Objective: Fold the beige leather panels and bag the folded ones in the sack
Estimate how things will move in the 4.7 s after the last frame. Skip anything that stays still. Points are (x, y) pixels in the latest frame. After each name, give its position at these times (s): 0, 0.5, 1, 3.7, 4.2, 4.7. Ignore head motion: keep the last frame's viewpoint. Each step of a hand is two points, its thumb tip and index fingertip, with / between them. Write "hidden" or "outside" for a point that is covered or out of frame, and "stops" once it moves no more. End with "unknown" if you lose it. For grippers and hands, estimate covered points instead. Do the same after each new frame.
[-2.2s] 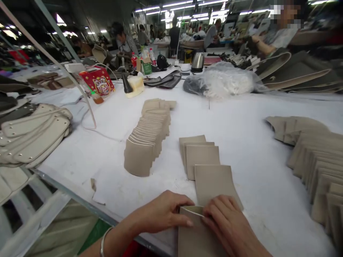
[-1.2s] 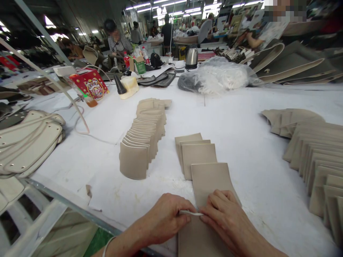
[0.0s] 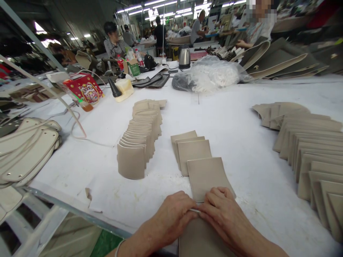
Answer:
beige leather panel: (199, 236) (213, 240) (216, 234) hidden hidden outside
beige leather panel: (208, 178) (208, 178) (208, 178) (210, 179) (214, 187) (210, 209)
left hand: (196, 214)/(198, 214) (201, 215)/(204, 223) (201, 213)/(204, 217) (210, 192)/(210, 175) (196, 179)/(195, 160) (201, 198)/(204, 189)
right hand: (201, 207)/(202, 215) (211, 215)/(214, 221) (219, 215)/(223, 221) unknown

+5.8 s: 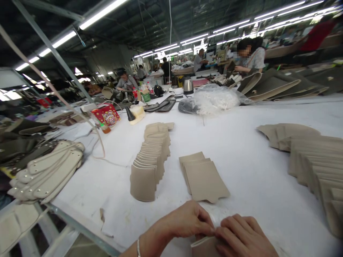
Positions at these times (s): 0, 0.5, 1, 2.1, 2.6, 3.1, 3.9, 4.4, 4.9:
beige leather panel: (206, 248) (207, 252) (207, 256) outside outside outside outside outside outside
left hand: (215, 235)/(213, 238) (210, 239)/(216, 244) (204, 224)/(207, 230) (198, 232)/(195, 243) (209, 237)/(209, 243) (215, 237)/(213, 248) (215, 236)/(217, 248) (228, 246)/(224, 253) (229, 247)/(226, 255)

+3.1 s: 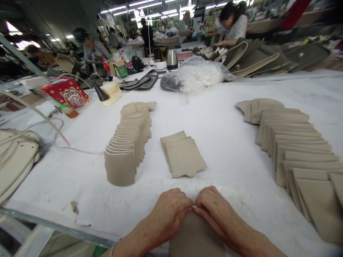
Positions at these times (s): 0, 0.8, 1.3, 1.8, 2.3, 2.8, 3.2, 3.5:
beige leather panel: (194, 235) (198, 234) (204, 237) (203, 236) (194, 226) (184, 222) (186, 224) (187, 227)
left hand: (191, 207)/(190, 216) (191, 207)/(193, 216) (203, 212)/(199, 218) (203, 213)/(200, 219) (185, 208)/(187, 208) (175, 210)/(181, 203) (177, 204)/(179, 208) (178, 204)/(173, 214)
right hand: (199, 206)/(201, 212) (212, 209)/(215, 212) (213, 208)/(218, 214) (216, 210)/(220, 216) (208, 203)/(212, 212) (185, 205)/(182, 206) (180, 202)/(185, 210) (181, 202)/(187, 212)

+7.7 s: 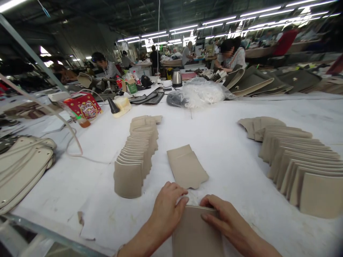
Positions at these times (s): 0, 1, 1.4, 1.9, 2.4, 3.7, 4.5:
beige leather panel: (196, 233) (197, 251) (199, 254) (193, 253) (194, 244) outside outside
left hand: (185, 197)/(190, 197) (189, 222)/(190, 225) (190, 222)/(191, 227) (187, 216)/(186, 221) (177, 224)/(181, 218) (182, 245)/(188, 251) (199, 240)/(202, 247)
right hand: (206, 213)/(203, 212) (201, 225)/(199, 225) (199, 223)/(202, 226) (198, 236)/(198, 240) (196, 212)/(194, 218) (205, 239)/(202, 250) (207, 238)/(205, 243)

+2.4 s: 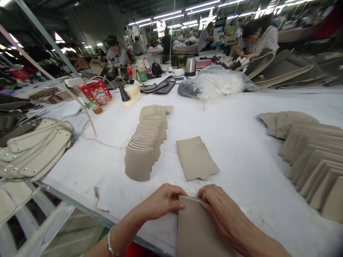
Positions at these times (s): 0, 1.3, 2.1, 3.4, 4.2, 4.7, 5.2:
beige leather panel: (201, 228) (199, 250) (213, 251) (216, 254) (212, 252) (207, 242) (206, 240)
left hand: (185, 208)/(189, 204) (188, 228)/(194, 233) (205, 226)/(208, 232) (212, 230)/(213, 240) (210, 229)/(213, 235) (193, 216)/(194, 221) (192, 218)/(194, 210)
right hand: (205, 200)/(202, 206) (211, 226)/(207, 234) (214, 225)/(212, 229) (227, 230)/(233, 238) (223, 223)/(228, 234) (212, 221)/(208, 216) (203, 215)/(205, 222)

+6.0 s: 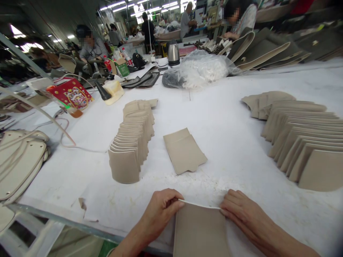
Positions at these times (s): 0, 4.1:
left hand: (183, 204)/(185, 208) (158, 133)/(161, 138)

